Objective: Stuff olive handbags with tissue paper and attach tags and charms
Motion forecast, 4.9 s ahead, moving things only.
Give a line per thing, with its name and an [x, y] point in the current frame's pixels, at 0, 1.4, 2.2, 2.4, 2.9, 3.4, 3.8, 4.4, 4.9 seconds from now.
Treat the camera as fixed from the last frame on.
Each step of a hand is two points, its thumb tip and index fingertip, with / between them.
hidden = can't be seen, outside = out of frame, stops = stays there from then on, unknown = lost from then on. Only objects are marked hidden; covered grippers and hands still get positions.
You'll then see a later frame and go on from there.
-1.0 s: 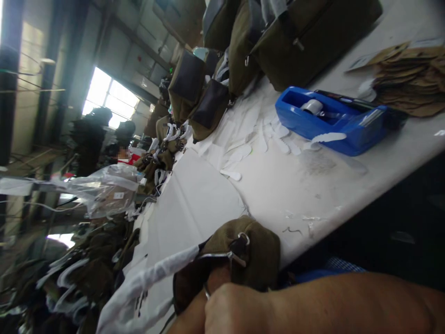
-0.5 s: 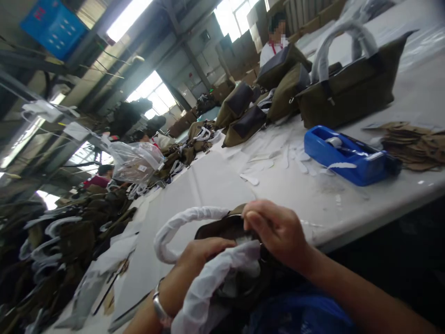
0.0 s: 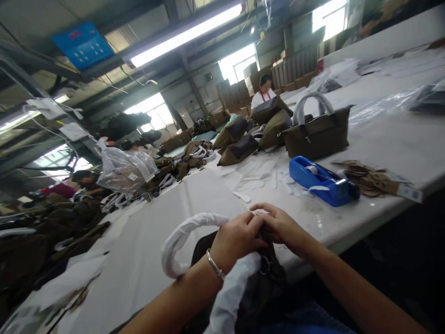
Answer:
olive handbag with wrapped handles: [236, 269] [234, 273] [245, 241] [241, 236] [247, 230] [250, 220] [244, 222] [239, 210] [239, 210]
leopard flower charm with tassels: [275, 271] [275, 271] [282, 237] [273, 237] [282, 238] [281, 223] [283, 228] [273, 214] [275, 212]
left hand: [264, 243]/[260, 225] [247, 221]/[243, 227] [193, 245]/[182, 265] [185, 236]/[183, 245] [219, 246]/[208, 234] [224, 232]/[216, 223] [268, 244]/[268, 233] [267, 211]/[263, 205] [261, 209]/[259, 203]
right hand: [253, 212]/[250, 212] [249, 209]/[246, 211] [277, 184]/[274, 185] [275, 184]/[272, 182] [293, 194]/[270, 196] [287, 208]/[284, 195] [290, 221]/[293, 214] [307, 200]/[303, 195] [301, 196]/[298, 198]

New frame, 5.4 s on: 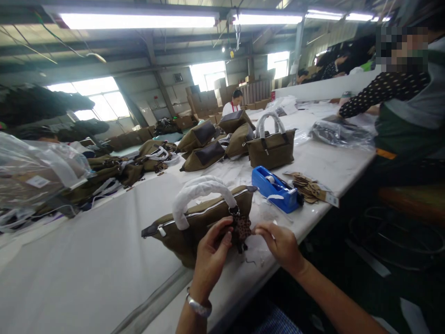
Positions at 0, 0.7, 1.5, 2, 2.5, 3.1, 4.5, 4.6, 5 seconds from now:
left hand: [230, 233]/[231, 220] [248, 257]/[253, 269] [242, 229]/[240, 225] [245, 230]/[238, 224] [241, 229]/[237, 225] [237, 225]/[238, 218] [241, 227]/[237, 219] stops
right hand: [257, 229]/[253, 229] [269, 249]/[262, 235] [255, 224]/[252, 227] [263, 214]/[260, 213] [251, 214]/[249, 215] [248, 218]/[244, 215] [248, 220]/[247, 223] [247, 221]/[247, 222] [249, 219]/[244, 220]

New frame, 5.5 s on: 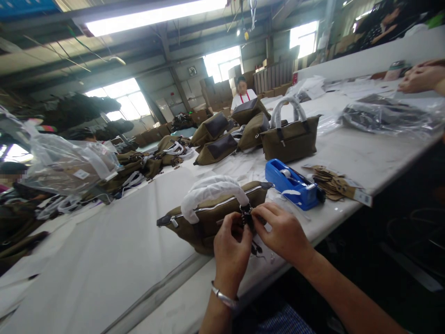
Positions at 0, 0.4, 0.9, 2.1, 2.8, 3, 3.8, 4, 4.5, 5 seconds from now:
leopard flower charm with tassels: [250, 225] [248, 225] [250, 221] [254, 224] [258, 222] [259, 221] [254, 218] [254, 218] [251, 224] [253, 231]
left hand: [249, 224]/[245, 218] [250, 226]/[246, 219] [239, 224]/[247, 216] [232, 218]/[231, 222] [257, 220]/[260, 219] [258, 220]/[263, 222] [255, 223]/[261, 224] [253, 221]/[260, 224] [247, 227]/[242, 217] [242, 224]/[246, 218]
right hand: [256, 216]/[252, 217] [254, 218]/[250, 220] [249, 219]/[248, 213] [275, 217]/[275, 213] [271, 216]/[268, 213] [268, 218]/[265, 212] [262, 220]/[259, 220] [262, 220]/[257, 220] [258, 222]/[261, 210] [259, 225]/[256, 217]

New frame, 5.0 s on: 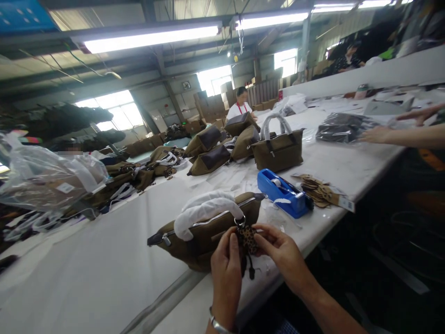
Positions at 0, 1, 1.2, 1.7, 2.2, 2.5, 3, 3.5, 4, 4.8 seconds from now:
leopard flower charm with tassels: [248, 242] [235, 239] [237, 241] [239, 251] [249, 253] [248, 249] [251, 251] [249, 248] [248, 247] hidden
white tissue paper sheet: hidden [235, 176] [255, 153] [327, 302] [265, 276] [259, 268] [256, 267] [257, 266] [261, 275] [242, 241]
left hand: [237, 235]/[240, 229] [239, 237]/[238, 230] [240, 238]/[242, 233] [241, 239]/[249, 247] [252, 243]/[260, 246] [249, 241]/[264, 249] [223, 261]/[227, 254] [247, 244]/[249, 239] [247, 246]/[249, 243] [241, 249]/[229, 228]
right hand: [254, 236]/[250, 228] [234, 163]/[234, 163] [262, 152]/[275, 130] [304, 245]/[298, 246] [257, 233]/[249, 236] [250, 234]/[245, 236] [249, 239]/[240, 227] [250, 236]/[244, 228] [257, 250]/[250, 238] [241, 239]/[247, 250]

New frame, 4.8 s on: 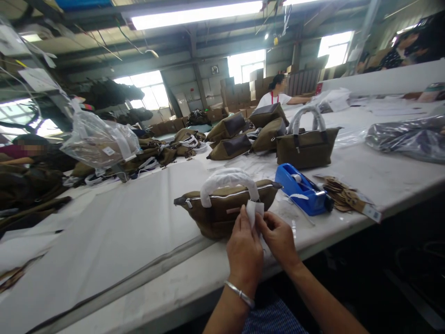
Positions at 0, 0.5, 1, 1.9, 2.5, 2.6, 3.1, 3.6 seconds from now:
white tissue paper sheet: [254, 218] [254, 212] [252, 242] [249, 234] [249, 235] [249, 235] [249, 237] [248, 238]
piece of clear tape: hidden hidden hidden hidden [322, 206] [322, 211] [256, 210] [259, 210]
left hand: [252, 224]/[244, 205] [273, 226]/[246, 202] [257, 225]/[261, 229] [254, 224]/[255, 221] stops
right hand: [254, 215]/[257, 227] [253, 218]/[256, 231] [255, 213]/[255, 228] [319, 181]/[318, 180] [320, 201]/[323, 210] [321, 207]/[322, 213] [257, 212]/[259, 219] [258, 210]/[269, 219]

